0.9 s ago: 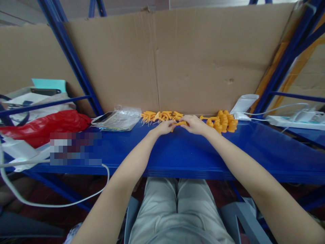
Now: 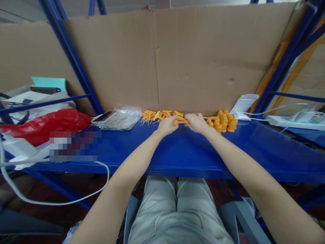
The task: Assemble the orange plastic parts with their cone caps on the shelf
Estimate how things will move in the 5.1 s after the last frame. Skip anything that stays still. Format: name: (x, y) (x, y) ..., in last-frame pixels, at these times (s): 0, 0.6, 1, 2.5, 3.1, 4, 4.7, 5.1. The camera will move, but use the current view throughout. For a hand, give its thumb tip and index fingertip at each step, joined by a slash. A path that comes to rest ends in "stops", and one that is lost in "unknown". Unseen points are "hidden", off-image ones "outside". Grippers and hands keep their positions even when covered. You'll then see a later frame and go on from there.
orange T-handle corkscrew: (176, 122) (175, 123) (176, 122) (174, 126) stops
orange cone cap: (186, 122) (187, 123) (187, 122) (184, 120) (186, 121) (202, 118) stops
left hand: (176, 125)/(178, 120) (175, 125)/(176, 123) (176, 124)/(178, 121) (179, 124)/(176, 128) (176, 124)/(175, 129) (177, 129)/(173, 133) (177, 130)/(173, 133) (175, 130)/(175, 128)
right hand: (186, 124)/(184, 121) (185, 123)/(182, 122) (187, 124)/(184, 122) (186, 117)/(180, 118) (186, 121)/(183, 119) (200, 118)/(201, 117) (205, 121)/(203, 119) (203, 120)/(199, 117)

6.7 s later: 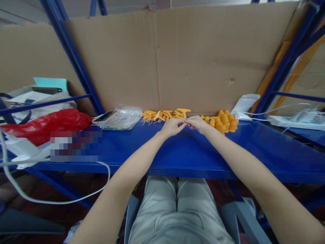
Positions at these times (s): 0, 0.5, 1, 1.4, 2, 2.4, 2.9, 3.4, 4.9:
orange T-handle corkscrew: hidden hidden hidden (190, 123) (188, 127) (189, 129) (190, 128) (182, 122) (176, 118)
orange cone cap: hidden hidden hidden (181, 119) (179, 123) (180, 123) (186, 126) (184, 118) (186, 119)
left hand: (185, 124)/(186, 125) (187, 126)/(185, 129) (181, 120)/(181, 123) (171, 119)/(172, 120) (168, 117)/(169, 119) (170, 116)/(171, 119) (174, 116)/(173, 113) (178, 120)/(180, 116) (169, 120)/(172, 116)
right hand: (178, 118)/(186, 124) (177, 117)/(185, 124) (185, 121)/(183, 123) (187, 125)/(186, 122) (188, 126)/(186, 127) (187, 127)/(187, 128) (184, 124)/(181, 123) (183, 121)/(180, 124) (187, 114)/(187, 119)

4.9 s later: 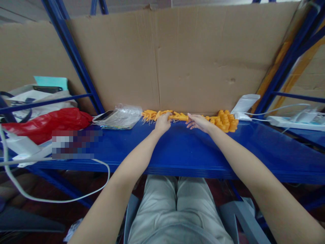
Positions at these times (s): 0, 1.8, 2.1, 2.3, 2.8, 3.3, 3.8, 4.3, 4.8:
left hand: (169, 120)/(172, 115) (174, 120)/(176, 118) (174, 120)/(176, 119) (174, 121)/(177, 119) (174, 122)/(177, 121) (174, 124)/(176, 122) (176, 129)/(173, 124) (171, 125)/(173, 125) (172, 119)/(175, 119)
right hand: (187, 114)/(187, 119) (189, 113)/(188, 118) (191, 113)/(188, 120) (192, 113)/(189, 120) (193, 114)/(188, 119) (191, 114)/(188, 117) (188, 112)/(187, 115) (184, 116)/(186, 120) (179, 126)/(184, 125)

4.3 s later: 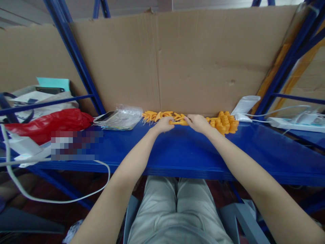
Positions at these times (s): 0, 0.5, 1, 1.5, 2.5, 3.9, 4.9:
orange T-handle corkscrew: (174, 123) (176, 122) (177, 120) (176, 125) (174, 121) (174, 126) (185, 115)
orange cone cap: (186, 123) (186, 124) (186, 123) (185, 123) (185, 122) (202, 124) (203, 123)
left hand: (172, 126)/(173, 126) (172, 120)/(175, 120) (174, 121)/(177, 120) (180, 129)/(177, 126) (172, 123)/(174, 123) (171, 128)/(172, 127) (183, 122)/(185, 121)
right hand: (185, 117)/(186, 121) (180, 127)/(184, 126) (185, 122)/(186, 122) (186, 122)/(185, 122) (184, 122)/(182, 121) (203, 121)/(199, 119) (180, 121)/(188, 124)

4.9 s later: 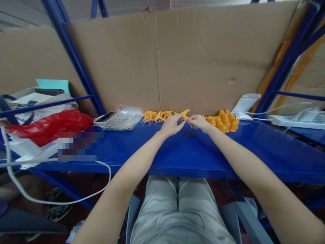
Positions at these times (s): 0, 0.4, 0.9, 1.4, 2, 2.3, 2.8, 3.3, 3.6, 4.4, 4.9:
orange T-handle corkscrew: hidden hidden hidden hidden hidden hidden hidden hidden (187, 114) (175, 114) (176, 114)
orange cone cap: hidden hidden hidden hidden hidden hidden hidden hidden (197, 111) (188, 115) (189, 115)
left hand: (183, 121)/(185, 120) (189, 126)/(189, 129) (183, 124)/(183, 127) (178, 122)/(180, 125) (180, 116)/(181, 116) (191, 116)/(194, 115) unknown
right hand: (181, 120)/(188, 123) (179, 116)/(187, 122) (182, 121)/(183, 123) (185, 126)/(184, 128) (190, 121)/(189, 123) (208, 104)/(206, 107) (206, 103)/(205, 106) (203, 105)/(201, 108) (202, 106)/(199, 108) (188, 116)/(184, 113) (189, 117)/(185, 113)

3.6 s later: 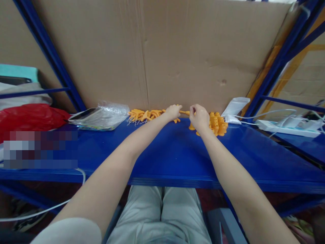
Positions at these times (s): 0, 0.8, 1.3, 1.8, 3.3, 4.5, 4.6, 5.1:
orange T-handle corkscrew: (177, 115) (163, 115) (164, 115) (166, 118) (169, 119) (165, 121) (165, 122) (161, 121)
orange cone cap: (187, 113) (176, 116) (178, 116) (179, 119) (178, 121) (177, 121) (177, 121) (186, 118)
left hand: (177, 113)/(180, 110) (161, 119)/(161, 111) (161, 119)/(164, 112) (163, 122)/(166, 115) (165, 121)/(169, 118) (166, 123)/(167, 121) (167, 124)/(168, 121) (165, 123)/(165, 120)
right hand: (191, 107)/(188, 109) (176, 118)/(172, 115) (177, 119)/(174, 114) (178, 121)/(176, 117) (176, 123)/(174, 120) (176, 123)/(174, 121) (177, 123)/(175, 121) (185, 119)/(184, 115)

